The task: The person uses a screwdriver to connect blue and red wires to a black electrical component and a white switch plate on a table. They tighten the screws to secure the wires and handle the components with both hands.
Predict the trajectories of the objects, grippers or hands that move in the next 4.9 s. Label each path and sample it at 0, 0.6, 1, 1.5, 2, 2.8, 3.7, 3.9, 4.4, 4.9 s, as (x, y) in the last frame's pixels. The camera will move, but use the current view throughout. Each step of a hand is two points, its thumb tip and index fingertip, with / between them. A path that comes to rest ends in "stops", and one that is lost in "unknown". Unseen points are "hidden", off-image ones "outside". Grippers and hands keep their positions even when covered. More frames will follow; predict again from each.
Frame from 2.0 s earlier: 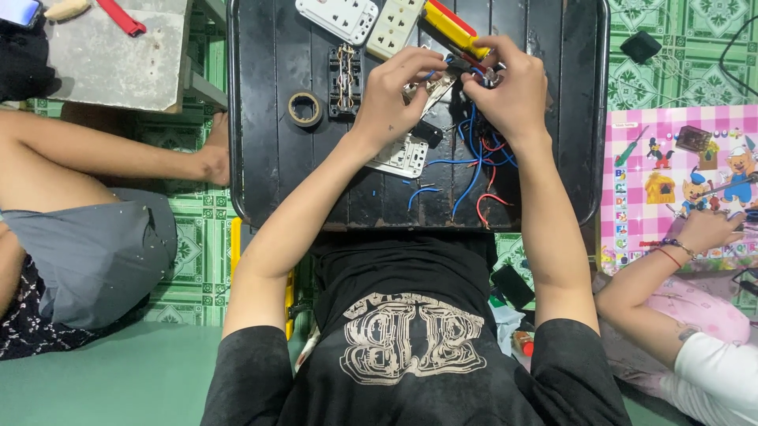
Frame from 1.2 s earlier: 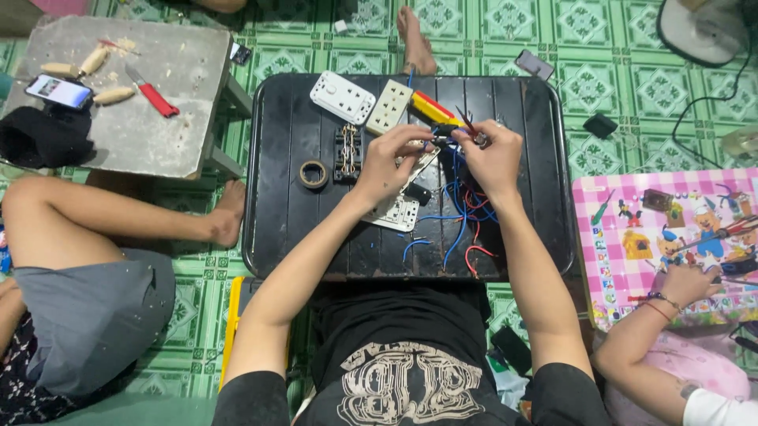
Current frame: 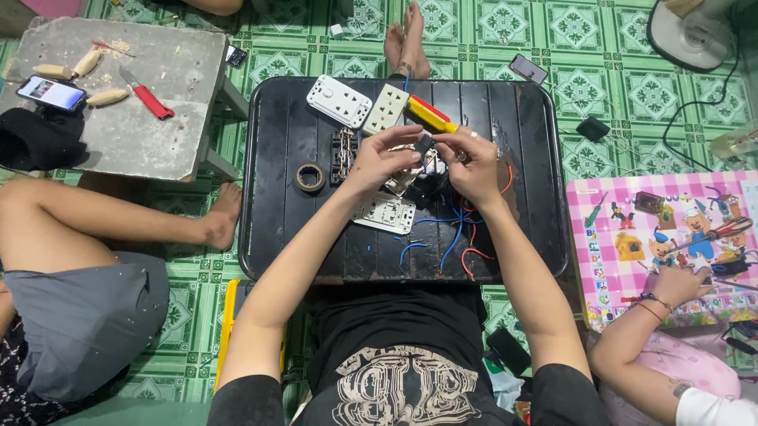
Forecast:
small red-shaft tester screwdriver: (462, 154) (460, 156) (459, 157) (495, 129) (474, 130) (472, 149) (500, 129) (498, 128) stops
black socket module: (416, 196) (416, 196) (416, 196) (416, 196) (420, 191) (443, 137) (472, 111) stops
bundle of blue and red wires: (462, 207) (457, 207) (456, 206) (462, 193) (461, 195) (461, 195) (466, 191) stops
left hand: (422, 158)/(423, 130) (418, 152)/(425, 131) (418, 151)/(426, 129) (403, 149)/(416, 127) (421, 196)/(417, 187) (417, 160)/(419, 141) (430, 191)/(449, 172) (443, 199)/(456, 179) (449, 189)/(455, 173) (449, 191)/(449, 174)
right hand: (436, 144)/(433, 139) (433, 147)/(433, 143) (433, 148)/(433, 144) (464, 127)/(462, 124) (463, 129)/(465, 127) (444, 148)/(449, 131) (469, 122)/(482, 107) (468, 122)/(481, 107) (467, 123)/(478, 108) (466, 123)/(475, 109)

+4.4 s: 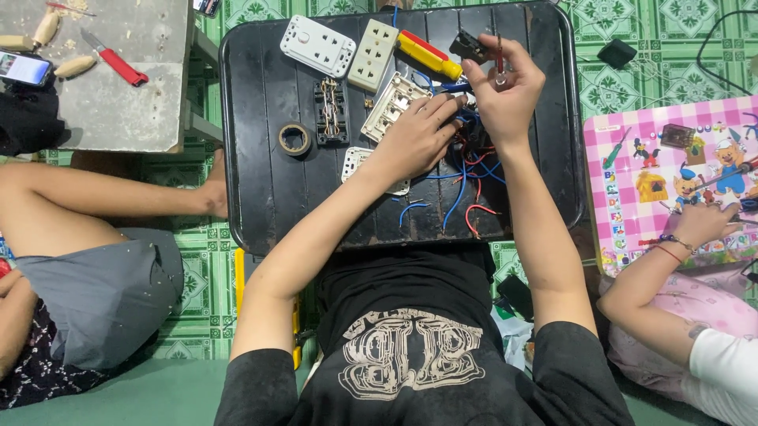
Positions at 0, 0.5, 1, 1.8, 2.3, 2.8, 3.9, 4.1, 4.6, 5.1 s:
small red-shaft tester screwdriver: (500, 65) (498, 66) (495, 67) (487, 77) (486, 76) (488, 72) stops
bundle of blue and red wires: (471, 144) (473, 145) (472, 146) (468, 151) (472, 160) (466, 157) (467, 162) (467, 160) (463, 158) (457, 158)
left hand: (451, 140)/(457, 122) (451, 142)/(450, 123) (454, 131)/(452, 125) (457, 132)/(446, 133) (467, 134)/(459, 134) (461, 127)/(448, 121) (459, 146)/(445, 132) (459, 144)/(448, 134) (437, 131)/(441, 130) (435, 131)/(433, 130)

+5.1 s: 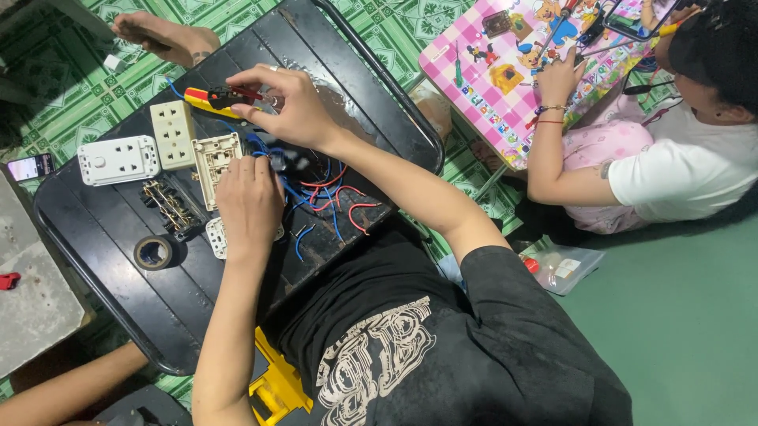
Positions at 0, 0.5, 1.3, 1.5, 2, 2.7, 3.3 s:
left hand: (269, 167)/(265, 169) (275, 171)/(269, 174) (248, 191)/(261, 178) (252, 185)/(258, 173) (235, 196)/(254, 188) (148, 174)/(152, 166) (236, 202)/(232, 196)

